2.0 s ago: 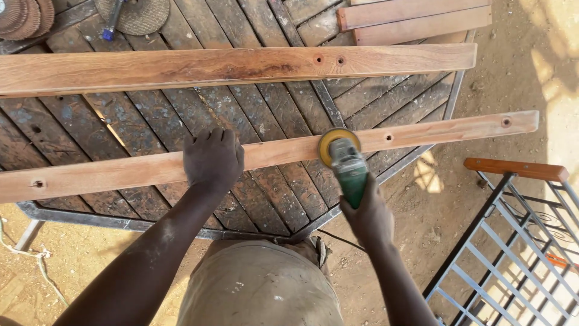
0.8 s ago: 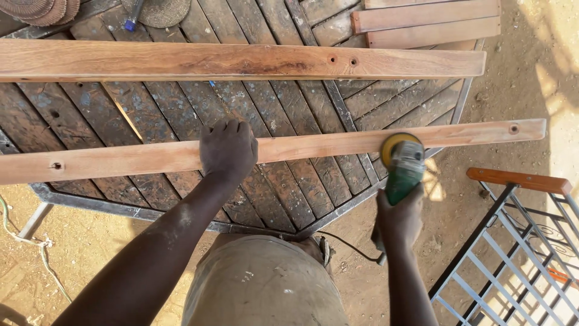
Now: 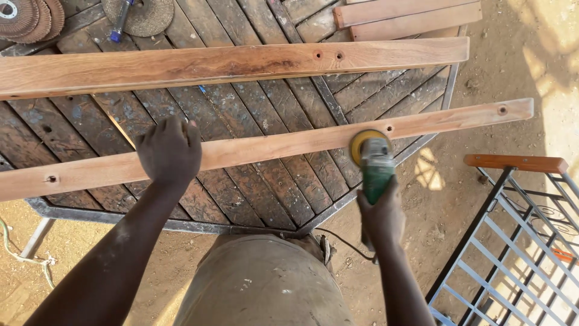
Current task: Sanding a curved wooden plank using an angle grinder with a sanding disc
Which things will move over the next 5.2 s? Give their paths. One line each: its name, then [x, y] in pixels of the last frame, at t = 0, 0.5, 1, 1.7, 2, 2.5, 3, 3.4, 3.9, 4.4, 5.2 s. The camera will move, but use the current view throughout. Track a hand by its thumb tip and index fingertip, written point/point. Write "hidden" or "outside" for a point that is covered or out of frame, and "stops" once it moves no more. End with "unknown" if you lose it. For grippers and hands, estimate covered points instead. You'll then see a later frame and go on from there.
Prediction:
curved pale wooden plank: [253, 149] [233, 151] [245, 149] [257, 151] [259, 151] [283, 147] [318, 143] [308, 145] [307, 145] [304, 147] [263, 162]
green angle grinder with yellow sanding disc: [376, 177] [281, 175] [411, 155] [338, 159] [439, 152] [525, 175] [517, 170] [495, 149] [497, 150] [547, 161] [528, 210]
left hand: [189, 123]/[183, 134] [168, 117]/[170, 123] [172, 118]/[167, 114] [174, 118]/[169, 117] [186, 128]/[178, 129] [375, 139]/[376, 118] [397, 116]/[374, 117] [375, 108]/[366, 111] [380, 105]/[369, 108] [382, 102]/[373, 110] [306, 162]/[300, 129]
right hand: [355, 196]/[391, 180] [270, 202]/[293, 168] [392, 173]/[425, 155] [334, 183]/[352, 148] [424, 168]/[453, 151] [511, 180]/[517, 180] [503, 180]/[511, 177] [482, 159]/[497, 151] [485, 161]/[498, 154] [523, 170]/[543, 170] [510, 213]/[526, 218]

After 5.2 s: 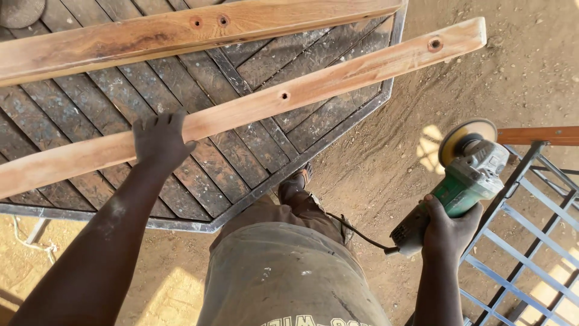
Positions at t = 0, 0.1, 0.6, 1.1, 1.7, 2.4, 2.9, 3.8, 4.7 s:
curved pale wooden plank: [131, 146] [129, 146] [134, 144] [143, 143] [174, 133] [193, 121] [179, 113] [186, 116] [190, 112]
green angle grinder with yellow sanding disc: [455, 192] [453, 202] outside [494, 287] [498, 230] [517, 134] [509, 96] [520, 16] [524, 4]
left hand: [197, 145]/[185, 109] [196, 145]/[185, 114] [188, 139]/[191, 110] [196, 141]/[197, 111] [272, 117]/[246, 82] [345, 101]/[347, 84] [334, 82]/[323, 47] stops
right hand: [431, 197]/[454, 203] [427, 205]/[452, 210] [454, 313]/outside [472, 278]/[476, 280] [486, 234]/[476, 230] [496, 141]/[500, 144] [473, 111]/[502, 111] [494, 34]/[514, 32] [507, 9]/[513, 18]

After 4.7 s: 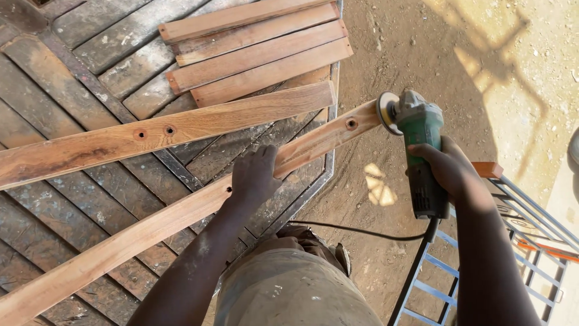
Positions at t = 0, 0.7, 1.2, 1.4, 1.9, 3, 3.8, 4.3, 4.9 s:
green angle grinder with yellow sanding disc: [422, 143] [398, 151] [411, 144] [406, 142] [411, 133] [354, 174] [355, 183] [356, 172] [389, 160]
right hand: [412, 147]/[417, 149] [379, 171]/[412, 151] [396, 162]/[425, 141] [389, 163]/[420, 142] [395, 151]/[426, 131] [348, 201]/[370, 166] [351, 211]/[371, 174] [349, 198]/[372, 165] [371, 182]/[402, 160]

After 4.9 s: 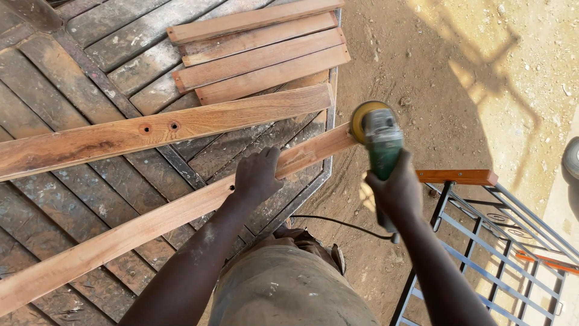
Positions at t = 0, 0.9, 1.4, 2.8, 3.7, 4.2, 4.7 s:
curved pale wooden plank: [136, 233] [127, 242] [121, 249] [110, 267] [114, 266] [118, 262] [120, 263]
green angle grinder with yellow sanding disc: [385, 157] [309, 191] [371, 161] [306, 147] [357, 126] [229, 222] [324, 167]
left hand: [280, 180]/[276, 159] [185, 226]/[166, 206] [184, 221]/[165, 205] [180, 230]/[162, 216] [175, 236]/[161, 212] [180, 234]/[161, 215] [180, 233]/[161, 216]
right hand: [367, 177]/[397, 157] [315, 217]/[323, 178] [355, 182]/[385, 152] [292, 176]/[324, 142] [342, 147]/[374, 130] [234, 250]/[240, 202] [308, 193]/[342, 161]

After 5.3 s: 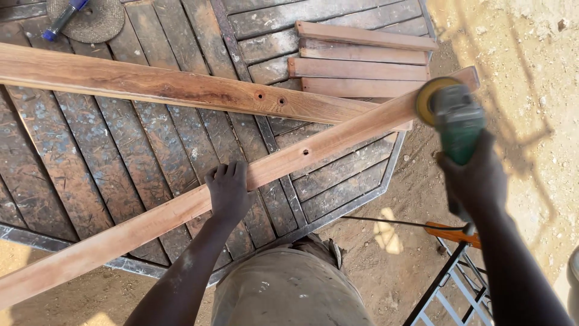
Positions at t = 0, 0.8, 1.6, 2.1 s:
curved pale wooden plank: [194, 203] [240, 186] [279, 189] [307, 184]
green angle grinder with yellow sanding disc: [460, 138] hidden [492, 246] [469, 223]
left hand: [255, 193]/[245, 170] [312, 170]/[316, 146] [369, 195]/[362, 170] [373, 172]/[363, 170]

